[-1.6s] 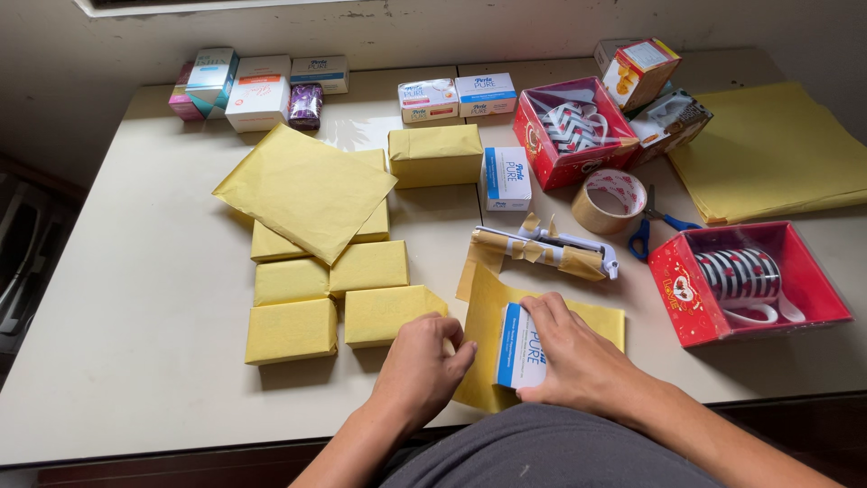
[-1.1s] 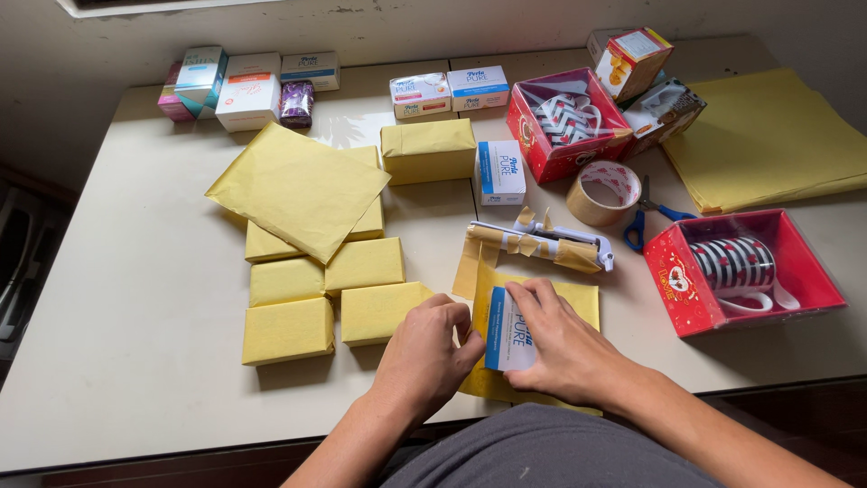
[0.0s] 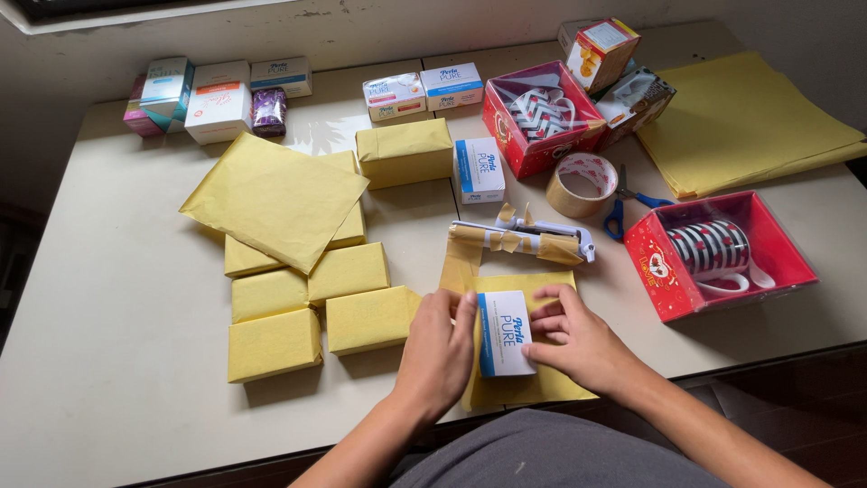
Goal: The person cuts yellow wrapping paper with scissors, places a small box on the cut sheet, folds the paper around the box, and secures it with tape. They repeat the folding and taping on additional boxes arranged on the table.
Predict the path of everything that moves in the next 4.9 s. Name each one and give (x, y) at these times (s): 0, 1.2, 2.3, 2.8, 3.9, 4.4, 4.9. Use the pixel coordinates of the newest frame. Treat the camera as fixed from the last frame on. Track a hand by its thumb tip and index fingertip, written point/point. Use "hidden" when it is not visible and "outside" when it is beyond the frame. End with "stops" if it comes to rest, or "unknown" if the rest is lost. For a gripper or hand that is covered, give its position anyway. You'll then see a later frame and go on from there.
blue and white Perla soap box: (504, 333) (495, 338) (516, 310) (520, 319) (521, 337) stops
small piece of brown tape: hidden hidden hidden hidden (531, 216) (524, 304) (524, 337)
left hand: (474, 300)/(464, 310) (447, 329)/(428, 272) (520, 326)/(500, 249) (507, 354)/(518, 285) (507, 362)/(504, 316) stops
right hand: (527, 351)/(536, 300) (506, 388)/(505, 290) (529, 353)/(527, 347) (523, 357)/(533, 350) (530, 217)/(533, 212) (532, 300)/(539, 303) (532, 335)/(536, 339)

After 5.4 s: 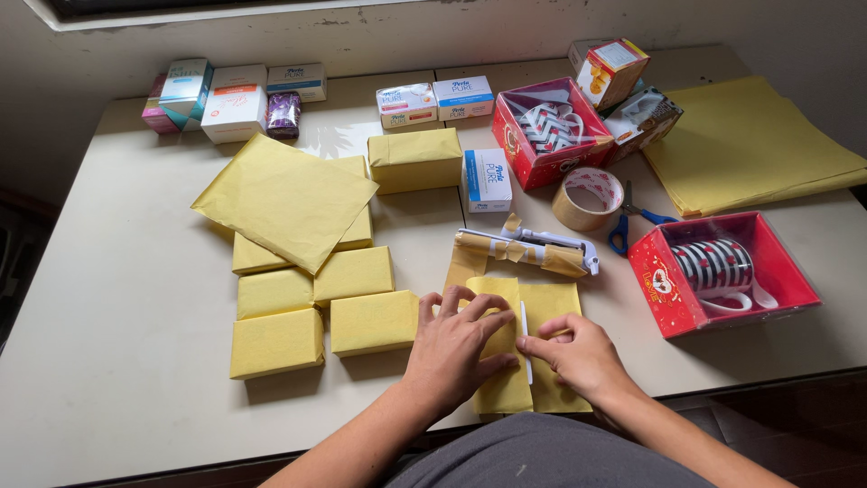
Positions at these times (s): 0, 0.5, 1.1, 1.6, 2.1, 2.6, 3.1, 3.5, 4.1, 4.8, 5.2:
yellow wrapping paper sheet: (520, 348) (523, 346) (533, 347) (543, 341) (507, 338) (502, 344) (502, 339) (499, 321) (500, 315) (506, 343) (519, 352)
left hand: (512, 366)/(508, 320) (511, 363)/(515, 322) (520, 349)/(521, 343) (527, 353)/(527, 335) (513, 351)/(482, 318) (493, 318)/(480, 328) (492, 322)/(481, 325) (486, 299)/(477, 307) (483, 296)/(477, 302) (504, 329)/(495, 321) (516, 338)/(519, 286)
right hand: (522, 342)/(540, 338) (527, 353)/(543, 367) (568, 344)/(585, 344) (578, 334)/(590, 338) (521, 332)/(537, 340) (500, 346)/(503, 350) (522, 391)/(529, 398) (553, 374)/(560, 372) (542, 385)/(558, 392) (567, 309)/(563, 310) (561, 327)/(551, 281)

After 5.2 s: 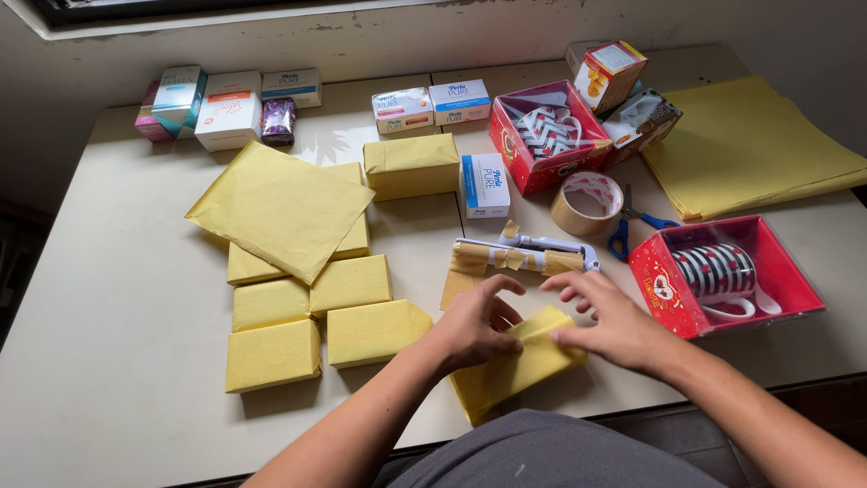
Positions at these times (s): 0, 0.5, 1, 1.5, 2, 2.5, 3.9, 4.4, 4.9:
yellow wrapping paper sheet: (519, 362) (517, 365) (520, 363) (516, 364) (516, 364) (517, 367) (506, 369) (510, 330) (490, 236)
small piece of brown tape: (511, 232) (511, 232) (511, 232) (502, 235) (503, 234) (517, 347) hidden hidden hidden
left hand: (516, 348)/(518, 295) (518, 352)/(533, 291) (504, 357)/(492, 334) (501, 361)/(490, 340) (501, 362)/(490, 341) (500, 357)/(491, 339) (498, 359)/(488, 340) (395, 281)/(406, 255) (461, 231)/(445, 213)
right hand: (561, 336)/(550, 289) (541, 354)/(535, 317) (535, 335)/(538, 325) (508, 233)/(508, 227) (508, 229)/(508, 232) (522, 348)/(527, 342) (511, 361)/(519, 320) (520, 365)/(524, 313) (535, 235)/(491, 240)

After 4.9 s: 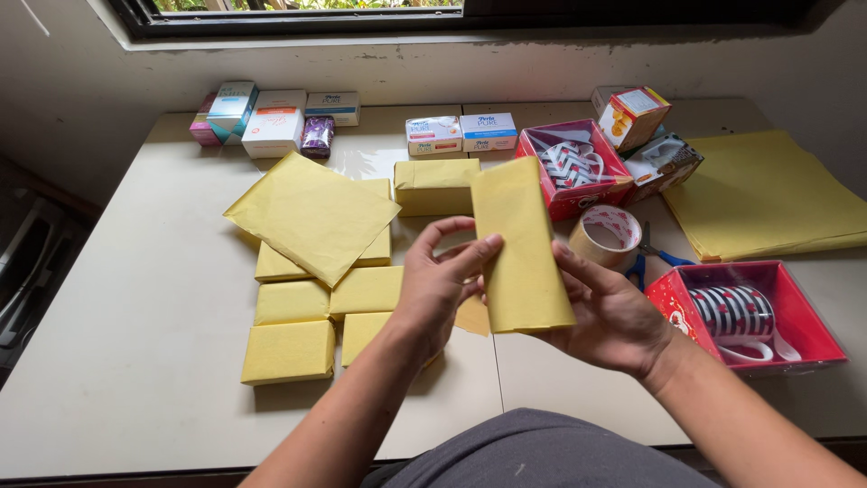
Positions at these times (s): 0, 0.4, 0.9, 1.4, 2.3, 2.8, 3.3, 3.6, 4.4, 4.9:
yellow wrapping paper sheet: (520, 247) (509, 252) (501, 277) (495, 279) (503, 286) (503, 294) (503, 299) (503, 291) (512, 300) (514, 300)
left hand: (493, 240)/(477, 223) (495, 246)/(471, 201) (502, 237)/(498, 192) (493, 248)/(497, 199) (504, 259)/(511, 210) (502, 265)/(511, 218) (507, 266)/(512, 221) (505, 261)/(507, 215) (512, 275)/(516, 227) (518, 280)/(524, 229)
right hand: (565, 249)/(520, 252) (556, 217)/(545, 201) (543, 217)/(532, 211) (582, 172)/(566, 175) (580, 182)/(531, 197) (560, 211)/(543, 215) (528, 235)/(523, 220) (577, 176)/(556, 181) (562, 224)/(535, 224) (552, 232)/(531, 225)

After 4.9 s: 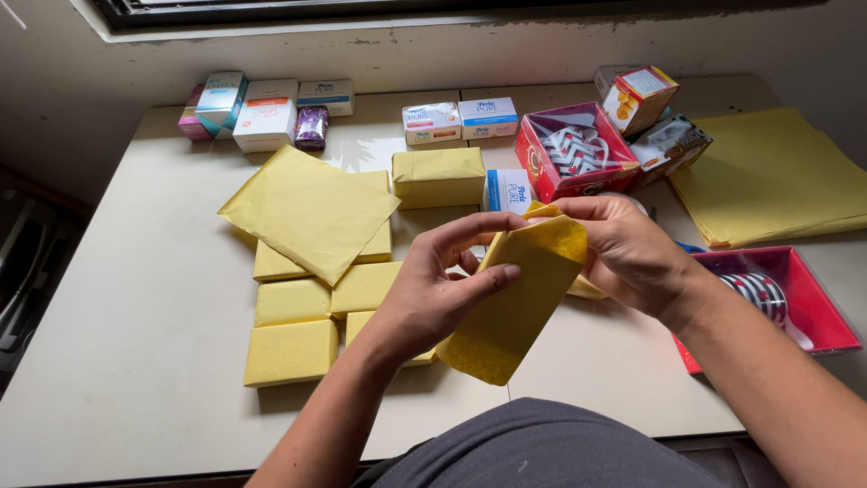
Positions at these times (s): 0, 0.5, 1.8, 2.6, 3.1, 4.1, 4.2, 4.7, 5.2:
yellow wrapping paper sheet: (515, 297) (503, 282) (512, 287) (478, 299) (482, 304) (485, 289) (485, 290) (486, 292) (486, 280)
small piece of brown tape: hidden hidden hidden hidden (537, 275) (508, 233) (504, 236) (508, 243) (511, 231)
left hand: (519, 278)/(524, 225) (502, 253)/(499, 208) (507, 265)/(493, 200) (476, 279)/(486, 247) (475, 293)/(491, 263) (479, 283)/(497, 252) (482, 281)/(497, 251) (482, 281)/(500, 250) (476, 273)/(497, 237)
right hand: (553, 226)/(531, 219) (578, 176)/(528, 207) (541, 207)/(538, 208) (601, 216)/(599, 214) (541, 268)/(536, 259) (525, 224)/(508, 230) (521, 227)/(506, 231) (511, 238)/(513, 215) (521, 220)/(506, 229)

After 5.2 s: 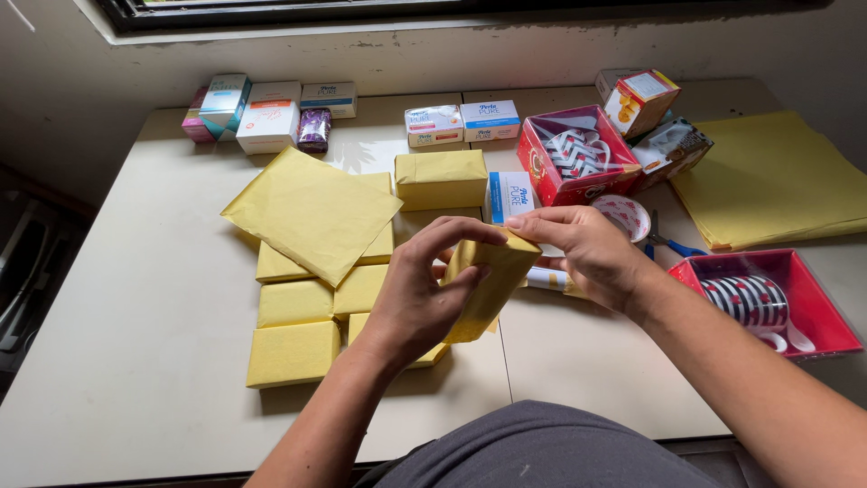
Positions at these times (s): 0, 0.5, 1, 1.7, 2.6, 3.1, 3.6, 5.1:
yellow wrapping paper sheet: (488, 282) (488, 283) (517, 278) (506, 289) (527, 290) (524, 298) (525, 287) (526, 302)
left hand: (477, 275)/(499, 239) (444, 254)/(445, 246) (488, 272)/(477, 255) (501, 299)/(504, 264) (511, 289)/(518, 263) (511, 295)/(519, 289) (519, 283)/(521, 273) (508, 311)/(526, 274)
right hand: (522, 222)/(507, 231) (507, 307)/(492, 236) (516, 284)/(537, 280) (550, 285)/(538, 260) (563, 292)/(555, 268) (560, 299)/(552, 289) (561, 285)/(550, 274) (557, 287)/(544, 279)

